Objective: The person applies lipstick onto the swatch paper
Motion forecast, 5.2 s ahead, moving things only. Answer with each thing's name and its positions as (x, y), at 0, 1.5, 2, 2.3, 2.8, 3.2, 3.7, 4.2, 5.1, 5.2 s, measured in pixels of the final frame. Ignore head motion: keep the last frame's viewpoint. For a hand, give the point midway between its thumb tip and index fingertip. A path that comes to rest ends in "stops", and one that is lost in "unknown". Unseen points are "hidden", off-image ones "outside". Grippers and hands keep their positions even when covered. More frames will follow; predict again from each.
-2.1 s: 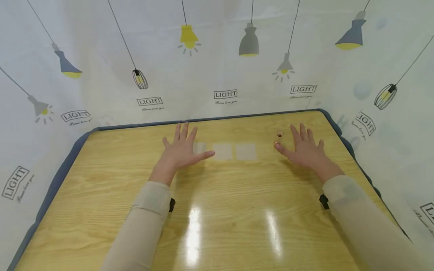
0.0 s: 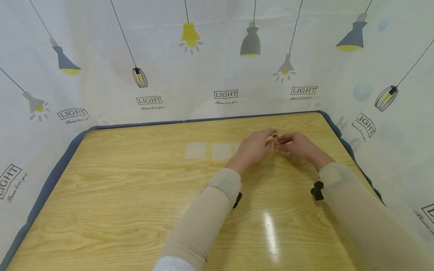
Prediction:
red lipstick in silver tube: (276, 142) (239, 164) (244, 159) (244, 156) (242, 158) (243, 157) (242, 157) (244, 154) (235, 161) (235, 161)
clear lipstick cap: (275, 138) (221, 162) (198, 157) (177, 159) (170, 159) stops
left hand: (273, 135) (224, 159) (204, 153) (181, 153) (173, 156) (171, 155) (172, 156) (176, 152) (232, 157) (231, 157)
right hand: (273, 143) (239, 162) (243, 158) (243, 155) (241, 155) (242, 155) (241, 155) (243, 153) (237, 159) (236, 159)

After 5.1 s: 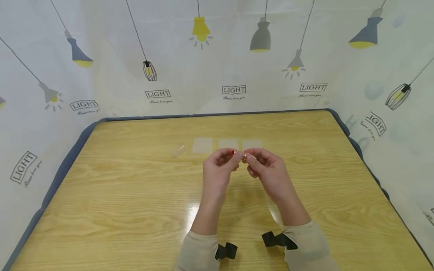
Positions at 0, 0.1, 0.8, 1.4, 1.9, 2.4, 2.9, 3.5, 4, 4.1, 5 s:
red lipstick in silver tube: (242, 156) (242, 156) (241, 155) (244, 154) (245, 154) (244, 153) (243, 154) (246, 148) (266, 137) (266, 137) (257, 141)
right hand: (244, 154) (243, 154) (243, 153) (246, 151) (247, 152) (247, 151) (246, 151) (247, 149) (264, 136) (264, 135) (256, 140)

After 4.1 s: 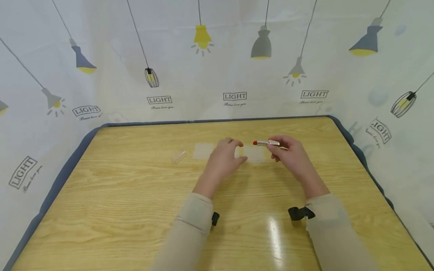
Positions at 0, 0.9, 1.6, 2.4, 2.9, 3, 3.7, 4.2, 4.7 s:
red lipstick in silver tube: (267, 143) (258, 147) (255, 151) (261, 145) (269, 142) (269, 142) (275, 138) (273, 138) (267, 136)
left hand: (244, 152) (246, 153) (246, 154) (245, 154) (245, 154) (245, 154) (247, 153) (243, 152) (235, 148)
right hand: (265, 141) (257, 146) (253, 150) (259, 145) (267, 142) (267, 142) (272, 137) (271, 137) (265, 136)

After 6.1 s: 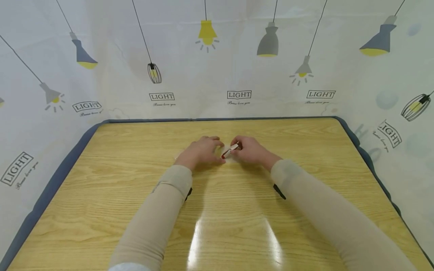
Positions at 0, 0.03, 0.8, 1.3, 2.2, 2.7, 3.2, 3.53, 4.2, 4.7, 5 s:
red lipstick in silver tube: (231, 150) (231, 150) (247, 141) (245, 141) (237, 146) (246, 138) (246, 138) (242, 137) (233, 139) (230, 141) (220, 145)
left hand: (225, 152) (225, 152) (226, 152) (227, 150) (220, 152) (222, 153) (223, 146) (214, 149) (213, 158) (210, 163) (206, 175)
right hand: (231, 149) (232, 149) (246, 141) (244, 141) (237, 145) (245, 138) (245, 137) (241, 137) (233, 139) (229, 140) (220, 144)

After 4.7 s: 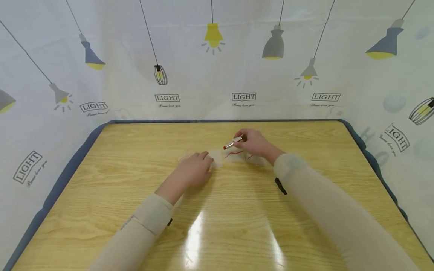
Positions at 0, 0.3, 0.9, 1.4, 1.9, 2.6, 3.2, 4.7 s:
red lipstick in silver tube: (234, 142) (224, 147) (214, 154) (214, 154) (227, 147) (228, 145) (231, 137) (254, 164)
left hand: (214, 165) (210, 177) (214, 183) (214, 184) (214, 185) (214, 185) (214, 185) (250, 163)
right hand: (234, 142) (224, 146) (214, 152) (214, 152) (226, 146) (228, 144) (231, 136) (255, 163)

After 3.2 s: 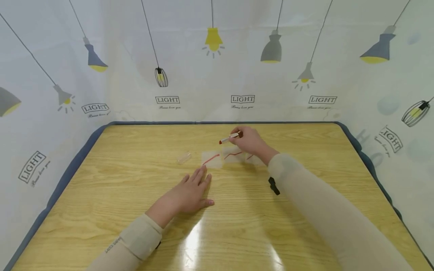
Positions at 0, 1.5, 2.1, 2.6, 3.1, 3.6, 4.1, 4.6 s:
red lipstick in silver tube: (230, 138) (253, 164) (252, 167) (248, 165) stops
left hand: (214, 185) (249, 163) (247, 166) (244, 165) (245, 161) stops
right hand: (230, 137) (253, 163) (254, 166) (252, 163) stops

